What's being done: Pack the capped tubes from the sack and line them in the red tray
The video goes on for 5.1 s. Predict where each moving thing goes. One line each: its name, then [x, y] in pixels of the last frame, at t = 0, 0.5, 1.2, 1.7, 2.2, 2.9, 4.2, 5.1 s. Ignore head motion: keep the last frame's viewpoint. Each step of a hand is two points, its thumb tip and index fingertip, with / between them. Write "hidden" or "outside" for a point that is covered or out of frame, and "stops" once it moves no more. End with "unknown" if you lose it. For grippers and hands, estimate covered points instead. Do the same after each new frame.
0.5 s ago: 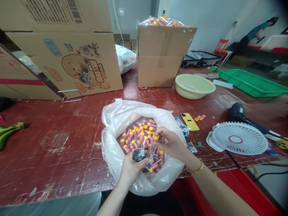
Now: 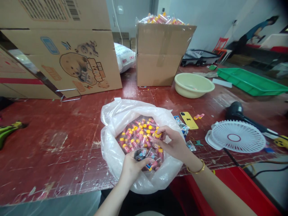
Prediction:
stack of blue printed sleeves: [143, 157] [144, 157] [147, 148] [147, 151] [145, 153] [148, 156] [136, 155] [140, 145]
pink tube with yellow cap: [155, 140] [154, 146] [158, 151] [161, 154] [182, 166] [203, 177] hidden hidden
pink tube with yellow cap: hidden hidden hidden hidden hidden hidden [151, 137] [149, 150]
left hand: [154, 160]/[149, 157] [153, 151]/[153, 154] [158, 148]/[157, 145] [158, 150]/[158, 149] [156, 152]/[152, 151] [159, 157]/[153, 154] [148, 157]/[142, 154] [149, 141]/[152, 142]
right hand: [154, 140]/[158, 137] [154, 143]/[157, 139] [151, 164]/[157, 143] [152, 165]/[160, 146] unknown

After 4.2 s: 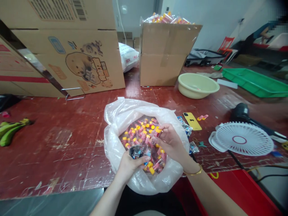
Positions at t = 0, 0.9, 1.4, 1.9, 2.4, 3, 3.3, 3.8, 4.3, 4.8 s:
stack of blue printed sleeves: [140, 154] [144, 144] [146, 147] [146, 149] [152, 151] [142, 145] [144, 148] [144, 150] [147, 151] [148, 147]
pink tube with yellow cap: [155, 136] [152, 150] [157, 150] [223, 187] [201, 180] hidden hidden hidden hidden hidden
pink tube with yellow cap: hidden hidden hidden hidden hidden hidden hidden [158, 135] [157, 141] [158, 148]
left hand: [152, 157]/[145, 153] [153, 140]/[156, 142] [158, 147]/[156, 142] [156, 148]/[154, 146] [160, 150]/[157, 145] [151, 144]/[148, 142] [151, 146]/[148, 144] [155, 152]/[150, 151] [155, 147]/[155, 146] [160, 147]/[158, 143]
right hand: [155, 139]/[160, 131] [150, 164]/[153, 141] [153, 162]/[158, 141] [211, 191]/[224, 183] [200, 179]/[199, 179] [199, 182]/[198, 180] [161, 153]/[159, 150] [162, 134]/[162, 132] [155, 147]/[156, 138] [155, 160]/[159, 140]

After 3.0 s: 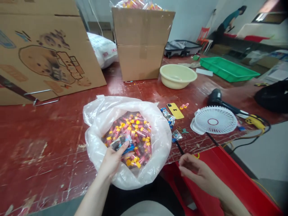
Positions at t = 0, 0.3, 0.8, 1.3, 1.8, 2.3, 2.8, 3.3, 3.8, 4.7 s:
stack of blue printed sleeves: [122, 144] [125, 146] [125, 149] [127, 149] [129, 145] [125, 148] [128, 147] [125, 148] [123, 150] [127, 149]
pink tube with yellow cap: hidden hidden [136, 131] [137, 137] [140, 144] [173, 151] [186, 165] [188, 170] stops
left hand: [131, 142]/[130, 140] [131, 144]/[130, 142] [135, 149]/[132, 149] [134, 144]/[136, 143] [138, 143]/[139, 139] [134, 145]/[134, 139] [138, 146]/[136, 138] [134, 147]/[132, 144] [130, 146]/[132, 147] [138, 150]/[135, 148]
right hand: [180, 167]/[180, 165] [145, 147]/[143, 145] [138, 130]/[139, 128] [134, 144]/[136, 134] [136, 156]/[138, 136] [167, 161]/[175, 144] [188, 165]/[188, 166] [197, 164]/[200, 161] [143, 149]/[141, 149] [136, 133]/[140, 130]

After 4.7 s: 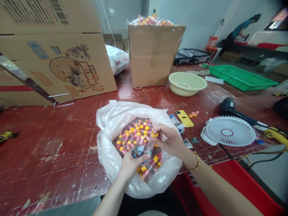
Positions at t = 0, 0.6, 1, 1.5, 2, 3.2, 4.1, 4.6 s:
stack of blue printed sleeves: [139, 154] [141, 147] [141, 149] [135, 148] [141, 152] [129, 153] [137, 154] [138, 154]
pink tube with yellow cap: [153, 140] [151, 149] [154, 150] [220, 169] [201, 186] hidden hidden hidden
pink tube with yellow cap: hidden hidden hidden hidden hidden [143, 144] [148, 138] [148, 141]
left hand: [150, 155]/[147, 153] [150, 145]/[150, 143] [152, 150]/[151, 145] [145, 146]/[144, 144] [151, 149]/[148, 146] [140, 152]/[138, 152] [149, 157]/[143, 157] [149, 155]/[145, 156]
right hand: [151, 138]/[154, 136] [147, 161]/[151, 140] [147, 161]/[153, 141] [204, 172]/[222, 168] [202, 179]/[203, 183] [143, 154]/[141, 145] [149, 138]/[150, 134] [148, 139]/[151, 135]

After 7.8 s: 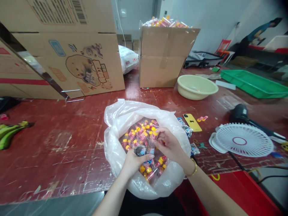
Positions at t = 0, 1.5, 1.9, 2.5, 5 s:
stack of blue printed sleeves: [142, 153] [146, 152] [145, 153] [145, 152] [148, 151]
pink tube with yellow cap: [153, 139] [217, 210] stops
pink tube with yellow cap: hidden hidden hidden [158, 141] [222, 214]
left hand: [154, 156]/[150, 152] [155, 152]/[154, 146] [154, 152]/[152, 149] [154, 153]/[151, 150] [158, 152]/[156, 147]
right hand: [154, 141]/[156, 134] [211, 201]/[218, 206] [222, 190]/[231, 197] [158, 142]/[158, 133] [220, 206]/[222, 211]

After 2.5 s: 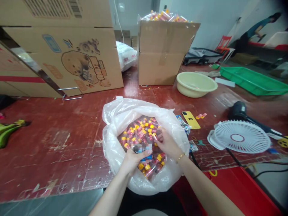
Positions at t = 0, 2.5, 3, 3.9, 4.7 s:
pink tube with yellow cap: [157, 139] [219, 209] hidden hidden hidden
pink tube with yellow cap: hidden hidden hidden [157, 139] [155, 148]
left hand: [152, 151]/[149, 148] [156, 150]/[154, 145] [151, 148]/[149, 148] [154, 154]/[144, 157] [155, 146]/[155, 144]
right hand: [156, 140]/[156, 131] [217, 201]/[219, 206] [178, 151]/[175, 147] [155, 140]/[158, 135] [149, 160]/[155, 141]

